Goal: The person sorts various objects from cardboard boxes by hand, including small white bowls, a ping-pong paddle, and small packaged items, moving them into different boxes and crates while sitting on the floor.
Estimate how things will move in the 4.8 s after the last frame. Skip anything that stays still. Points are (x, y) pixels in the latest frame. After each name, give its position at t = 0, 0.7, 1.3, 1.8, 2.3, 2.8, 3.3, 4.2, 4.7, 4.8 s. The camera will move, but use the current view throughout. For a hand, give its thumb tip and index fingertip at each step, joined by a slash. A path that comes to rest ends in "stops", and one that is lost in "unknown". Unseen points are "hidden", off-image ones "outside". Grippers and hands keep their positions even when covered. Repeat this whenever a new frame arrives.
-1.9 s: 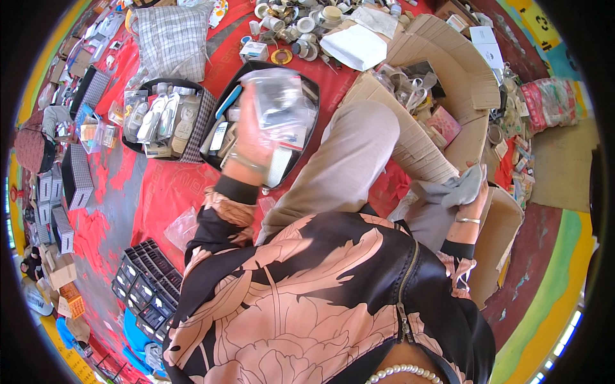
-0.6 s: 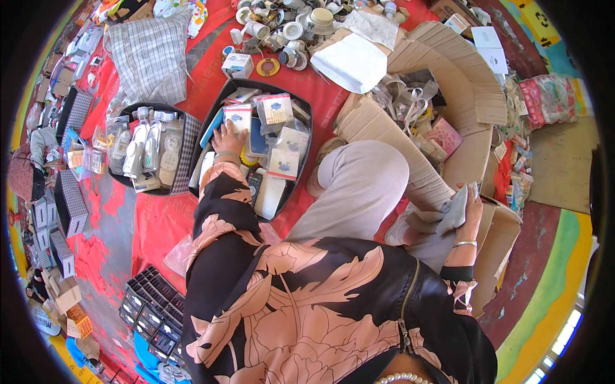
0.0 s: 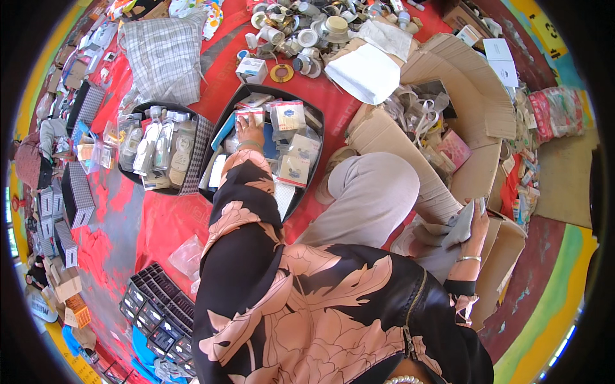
black fabric bin of calculators and packets: (264, 149) (264, 149) (258, 153) (257, 152) (261, 151) (254, 147) (256, 147) (243, 184) (226, 246) (224, 250)
grey wiping cloth: (454, 228) (454, 232) (456, 228) (452, 227) (449, 230) (440, 231) (440, 233) (456, 218) (456, 200) (453, 207)
left hand: (259, 125)/(246, 112) (254, 215)/(253, 222) (252, 207)/(257, 207) (253, 211)/(261, 208) (252, 212)/(258, 210) (244, 209)/(247, 212) (246, 204)/(250, 203) (226, 247)/(231, 245) (209, 307)/(209, 307) (199, 309)/(198, 310)
right hand: (477, 197)/(468, 198) (482, 211)/(465, 201) (483, 212)/(469, 198) (480, 212)/(463, 197) (471, 201)/(460, 201) (455, 204)/(444, 205) (451, 205)/(446, 208) (461, 187)/(454, 190) (456, 167)/(450, 173) (455, 173)/(448, 179)

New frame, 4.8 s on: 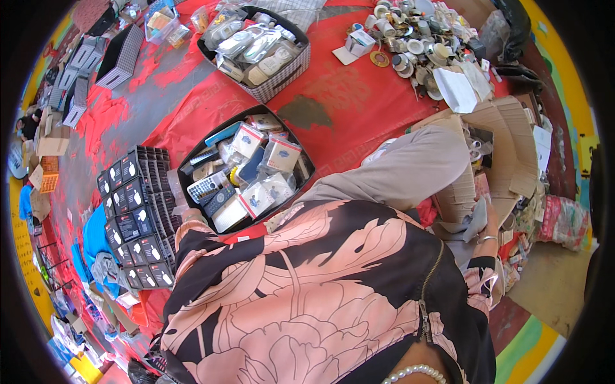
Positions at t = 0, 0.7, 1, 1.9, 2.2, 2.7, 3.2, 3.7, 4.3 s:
black fabric bin of calculators and packets: (245, 171) (243, 151) (242, 152) (202, 187) stops
grey wiping cloth: (473, 223) (461, 230) (459, 228) (457, 231) (447, 266) (350, 323) (315, 368) (255, 360) hidden
left hand: (185, 212)/(181, 213) (331, 168)/(330, 162) (337, 167)/(336, 162) (339, 160)/(337, 156) (413, 87)/(408, 85) (472, 196)/(471, 190) (475, 182)/(469, 174) (476, 173)/(469, 166) (482, 152)/(473, 142)
right hand: (485, 196)/(477, 200) (476, 207)/(472, 214) (473, 207)/(469, 213) (470, 219)/(468, 221) (442, 275)/(448, 268) (358, 320)/(358, 316) (318, 374)/(318, 374) (253, 373)/(249, 370) (366, 375)/(371, 371)

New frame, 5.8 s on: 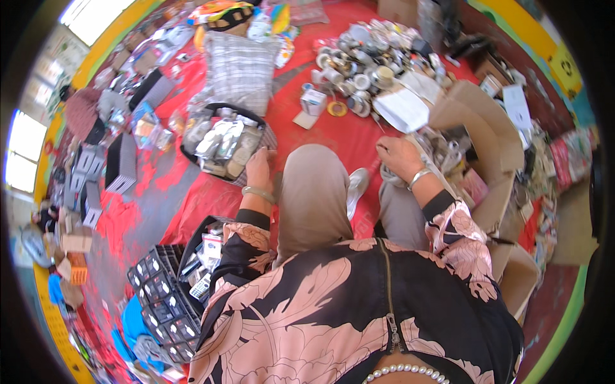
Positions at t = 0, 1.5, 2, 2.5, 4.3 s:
grey wiping cloth: (392, 175) (332, 148) (337, 150) (330, 133) (371, 150)
left hand: (263, 149)/(272, 152) (302, 132)/(306, 129) (336, 160)/(334, 148) (359, 157)/(347, 123) (247, 259)/(237, 253)
right hand: (380, 147)/(381, 147) (342, 152)/(338, 135) (343, 140)/(333, 142) (359, 117)/(336, 106) (365, 118)/(360, 122)

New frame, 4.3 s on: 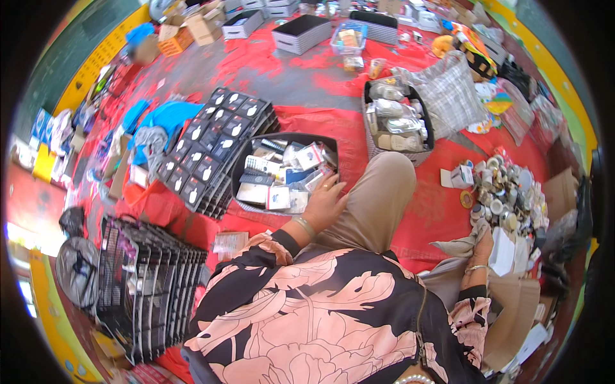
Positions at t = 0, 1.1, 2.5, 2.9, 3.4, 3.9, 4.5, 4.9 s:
grey wiping cloth: (465, 244) (469, 266) (418, 374) outside outside (466, 367) (546, 213) (540, 179)
large cardboard box of odds and ends: (509, 322) (509, 322) (509, 322) (515, 303) (493, 312) (511, 254) (525, 126) (470, 112)
white paper sheet: (502, 252) (502, 252) (502, 252) (501, 254) (490, 266) (475, 206) (465, 61) (437, 65)
left hand: (345, 198)/(344, 185) (416, 187)/(430, 182) (450, 209)/(447, 206) (483, 269)/(491, 245) (474, 268)/(473, 263) (453, 210)/(447, 211) (446, 71)/(446, 74) (423, 76)/(422, 76)
right hand: (486, 225)/(480, 223) (466, 280)/(468, 273) (436, 381)/outside outside outside (482, 349)/(477, 351) (546, 185)/(546, 184) (542, 160)/(539, 159)

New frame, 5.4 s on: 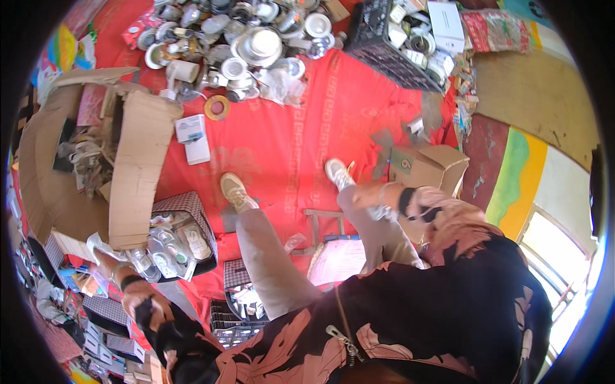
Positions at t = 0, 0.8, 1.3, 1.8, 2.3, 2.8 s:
grey wiping cloth: (382, 211) (317, 248) (305, 187) (380, 179) (434, 173) (434, 169)
white paper sheet: (99, 246) (107, 235) (115, 224) hidden hidden hidden
folding stool with pink cushion: (336, 257) (325, 249) (313, 205) hidden hidden hidden
cardboard box of round white fixtures: (430, 178) (430, 178) (430, 178) (430, 178) (439, 200) (434, 199)
left hand: (96, 246)/(100, 252) (279, 198)/(283, 198) (258, 165)/(264, 165) (206, 73)/(204, 70) (226, 109)/(226, 103) (222, 123)/(217, 118)
right hand: (359, 205)/(361, 204) (335, 250)/(329, 247) (305, 199)/(299, 183) (302, 173)/(298, 160) (444, 167)/(443, 170) (440, 162)/(439, 166)

